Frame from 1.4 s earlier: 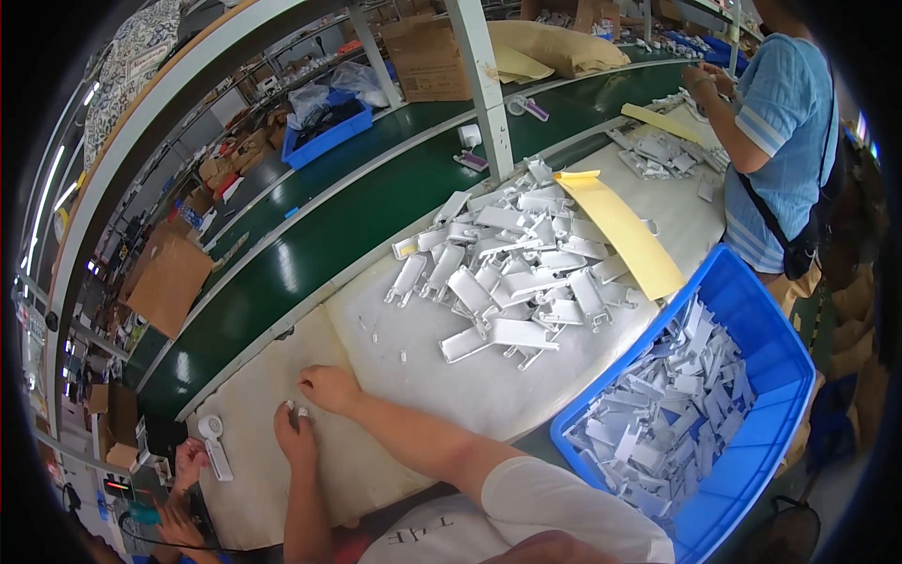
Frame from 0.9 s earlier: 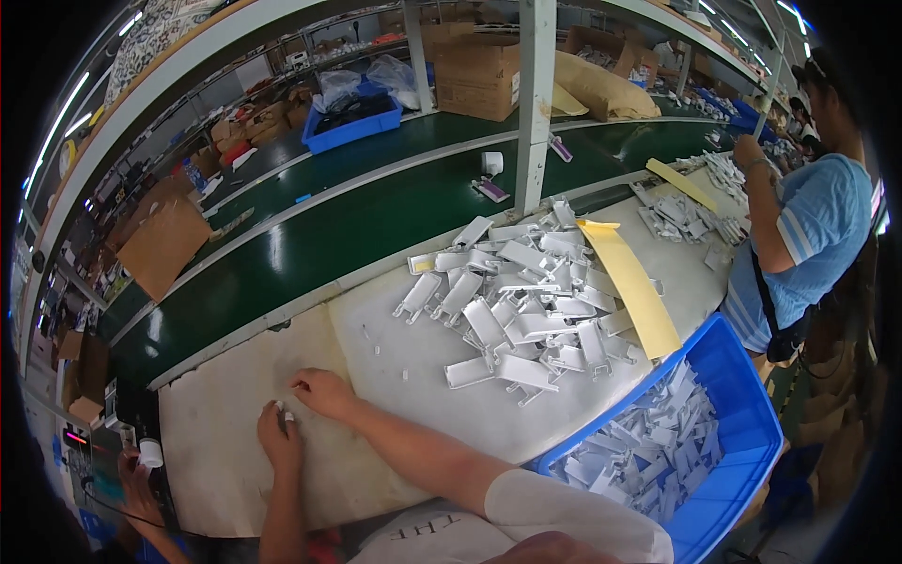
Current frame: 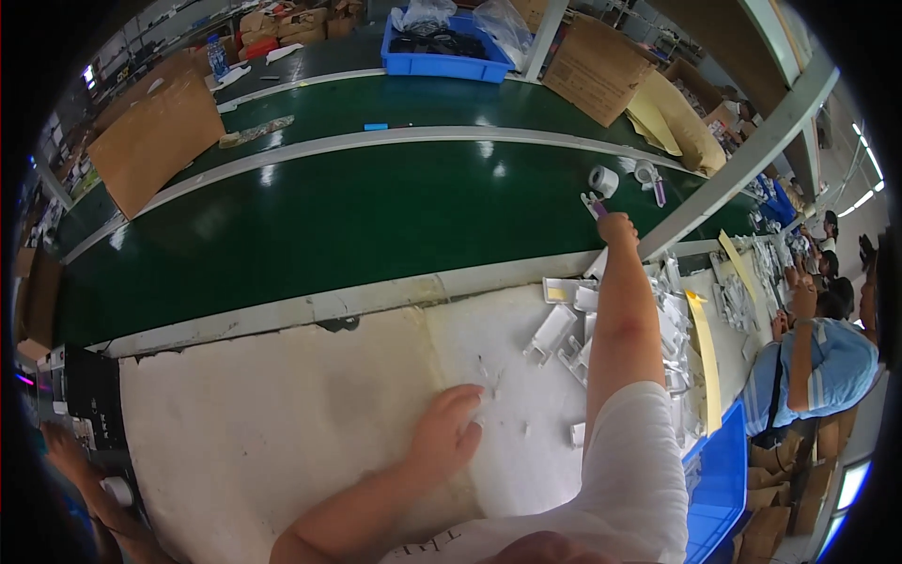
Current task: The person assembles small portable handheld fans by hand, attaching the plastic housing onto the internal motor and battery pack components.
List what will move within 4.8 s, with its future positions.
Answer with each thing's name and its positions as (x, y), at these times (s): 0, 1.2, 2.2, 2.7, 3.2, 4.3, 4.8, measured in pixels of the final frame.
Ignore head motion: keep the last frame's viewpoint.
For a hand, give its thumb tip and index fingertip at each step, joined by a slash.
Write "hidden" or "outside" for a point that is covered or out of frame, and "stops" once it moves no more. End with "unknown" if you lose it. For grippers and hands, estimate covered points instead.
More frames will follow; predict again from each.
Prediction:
white handheld fan with purple battery: (599, 195) (362, 470) (417, 479) (442, 487) (384, 454) (332, 421) (319, 421)
white plastic handle cover: hidden hidden hidden hidden (529, 388) (380, 437) (368, 426)
left hand: (472, 424)/(476, 401) (337, 425)/(362, 410) (414, 472)/(408, 456) (430, 497)/(419, 477) (379, 431)/(407, 414) (345, 439)/(343, 407) (341, 439)/(332, 409)
right hand: (601, 214)/(624, 219) (424, 472)/(404, 405) (466, 432)/(447, 417) (472, 491)/(438, 463) (561, 334)/(533, 319) (392, 450)/(369, 413) (370, 447)/(364, 405)

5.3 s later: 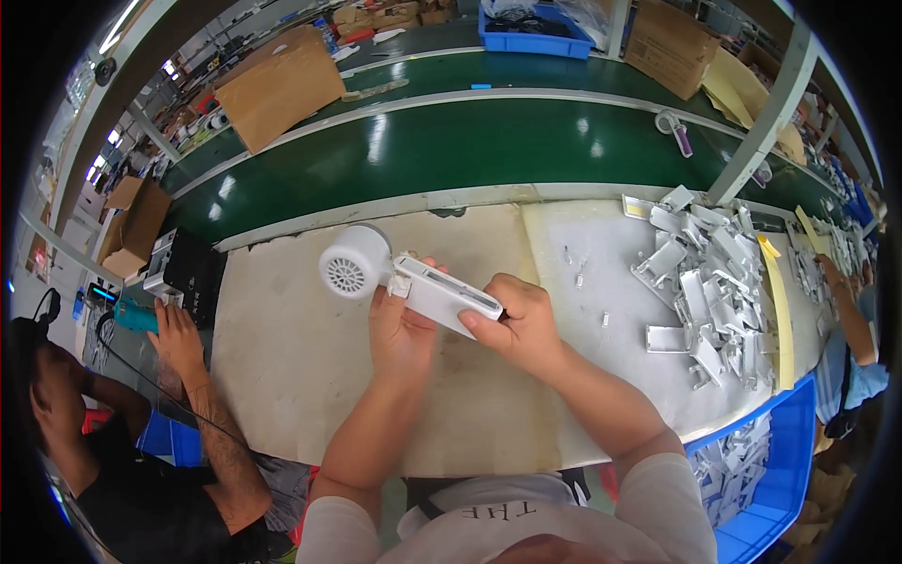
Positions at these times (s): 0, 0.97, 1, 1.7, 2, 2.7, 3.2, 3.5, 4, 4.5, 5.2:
white handheld fan with purple battery: (404, 278) (274, 282) stops
white handheld fan with purple battery: (675, 133) (671, 129) (670, 129) (544, 150) (393, 299) (445, 347) (461, 342) (493, 330) (525, 314) (404, 317) (356, 313)
white plastic handle cover: (445, 303) (274, 305) stops
white plastic handle cover: hidden hidden hidden hidden hidden hidden hidden hidden hidden (601, 301) (561, 287)
left hand: (398, 282)/(408, 256) (425, 302)/(426, 263) (448, 308)/(455, 272) (463, 232)/(489, 234) (439, 263)/(463, 253) (483, 330)/(494, 324) (495, 356)/(491, 340) (498, 368)/(494, 348) (483, 339)/(494, 329) (451, 298)/(466, 283) (437, 293)/(447, 270)
right hand: (460, 317)/(491, 313) (675, 151)/(693, 141) (674, 149)/(694, 138) (578, 159)/(566, 157) (478, 308)/(473, 276) (544, 308)/(538, 284) (543, 347)/(534, 290) (546, 362)/(521, 310) (611, 360)/(596, 317) (597, 324)/(587, 295) (559, 301)/(559, 260)

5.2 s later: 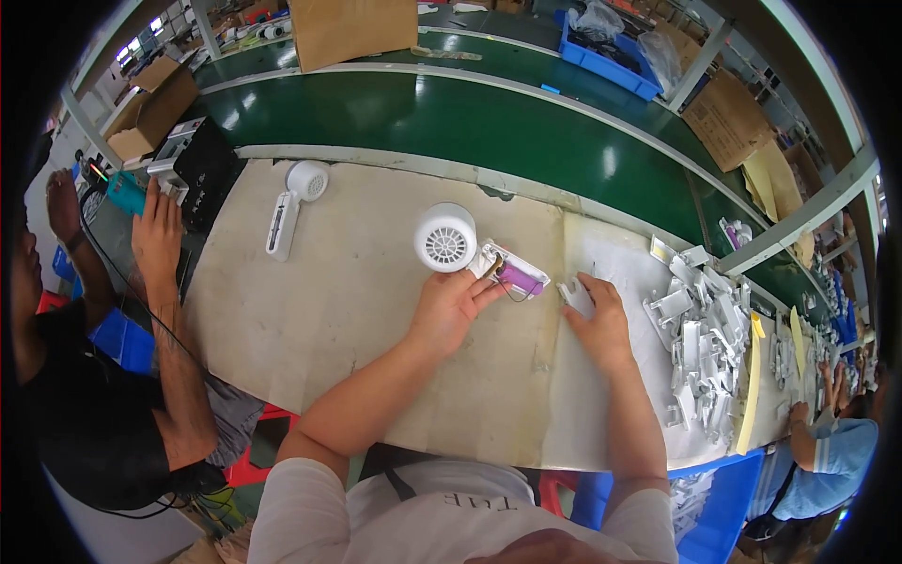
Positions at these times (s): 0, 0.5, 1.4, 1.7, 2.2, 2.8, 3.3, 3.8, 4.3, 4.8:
white handheld fan with purple battery: (476, 257) (472, 258) (473, 266) (475, 269) (485, 268) (484, 278) (463, 267) (419, 228) (264, 215) (264, 215)
white handheld fan with purple battery: (736, 233) (736, 233) (736, 233) (736, 233) (736, 233) (736, 233) (736, 233) (736, 233) (702, 209) (692, 186)
white plastic handle cover: (578, 298) (512, 305) (520, 303) (527, 307) (529, 307) (511, 297) (485, 293) (365, 263) (259, 238) (259, 238)
left hand: (475, 266)/(488, 247) (480, 270)/(484, 243) (485, 282)/(484, 243) (490, 289)/(487, 246) (499, 293)/(501, 255) (496, 292)/(490, 262) (467, 282)/(466, 242) (384, 247)/(385, 218) (346, 246)/(360, 208) (424, 264)/(439, 248)
right hand: (572, 310)/(584, 272) (513, 326)/(514, 272) (525, 322)/(527, 272) (523, 331)/(529, 276) (535, 327)/(531, 282) (515, 309)/(522, 265) (523, 305)/(529, 305) (578, 274)/(581, 258) (697, 224)/(702, 217) (683, 198)/(691, 196)

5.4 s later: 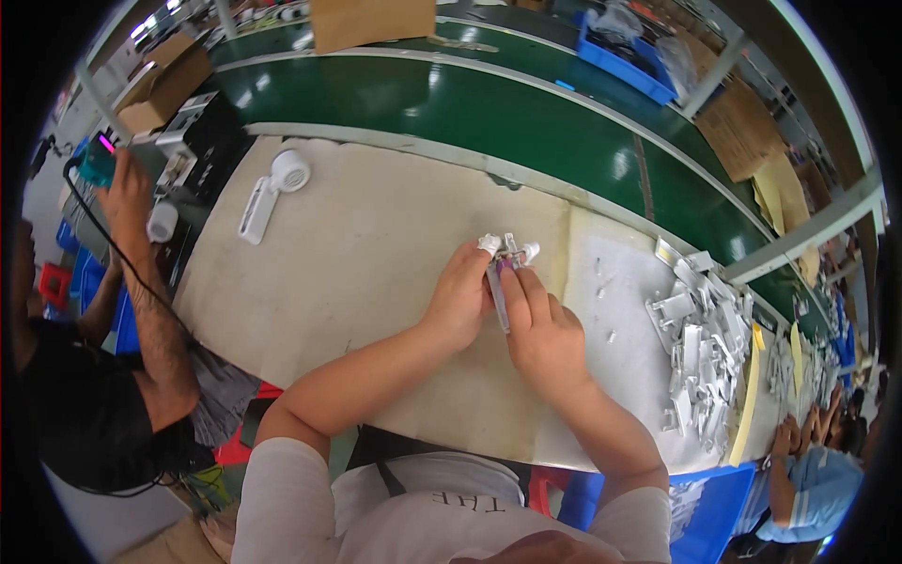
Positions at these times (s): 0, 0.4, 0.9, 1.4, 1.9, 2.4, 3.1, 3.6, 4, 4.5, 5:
white handheld fan with purple battery: (506, 275) (478, 324) (511, 312) (535, 328) (513, 309) (489, 274) (447, 241) (447, 249) (438, 250) (432, 264) (301, 179)
white plastic handle cover: hidden hidden hidden hidden hidden (665, 279) (541, 264) (490, 277) (480, 284) (465, 298) (348, 260)
left hand: (489, 242)/(510, 245) (484, 276)/(507, 282) (499, 327)/(501, 317) (492, 352)/(491, 331) (495, 321)/(507, 316) (497, 281)/(507, 280) (451, 249)/(465, 232) (457, 265)/(466, 243) (460, 267)/(459, 241) (424, 268)/(427, 235) (290, 200)/(283, 179)
right hand: (524, 320)/(517, 271) (511, 342)/(527, 274) (557, 303)/(561, 280) (547, 359)/(536, 305) (628, 314)/(621, 274) (655, 296)/(658, 264) (544, 264)/(550, 226) (496, 305)/(495, 241) (487, 290)/(501, 234) (485, 317)/(507, 309) (468, 303)/(471, 281)

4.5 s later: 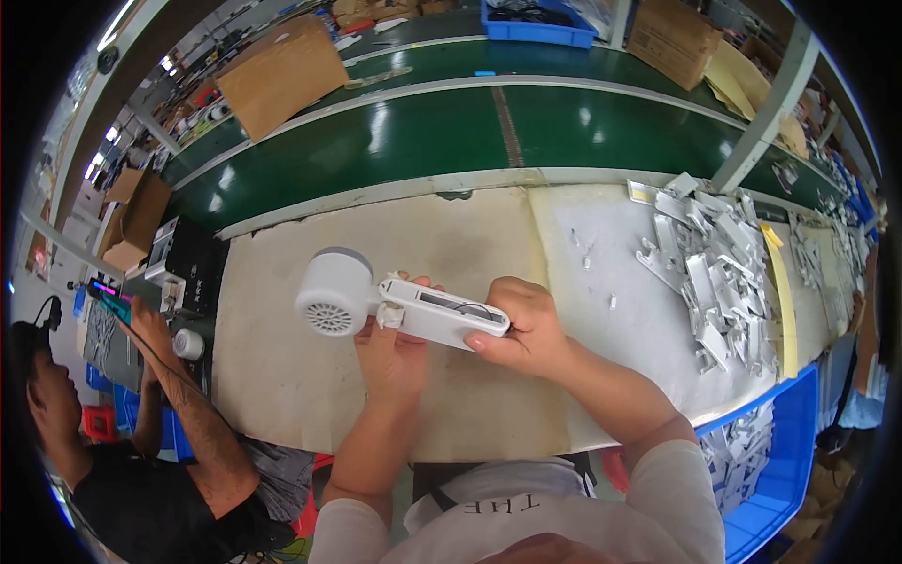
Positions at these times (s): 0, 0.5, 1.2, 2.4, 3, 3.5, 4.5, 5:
white handheld fan with purple battery: (392, 303) (283, 259) (168, 351) stops
white plastic handle cover: (441, 320) (338, 319) (261, 318) (261, 318) (261, 318) (261, 318) hidden hidden
left hand: (396, 306)/(390, 275) (281, 281)/(269, 265) (546, 368)/(598, 345) (735, 373)/(681, 378) (650, 296)/(667, 293) (525, 286)/(568, 212) (572, 409)/(688, 306) (459, 434)/(551, 238)
right hand: (467, 329)/(490, 314) (465, 317)/(461, 296) (466, 325)/(461, 315) (471, 338)/(463, 323) (491, 326)/(477, 310) stops

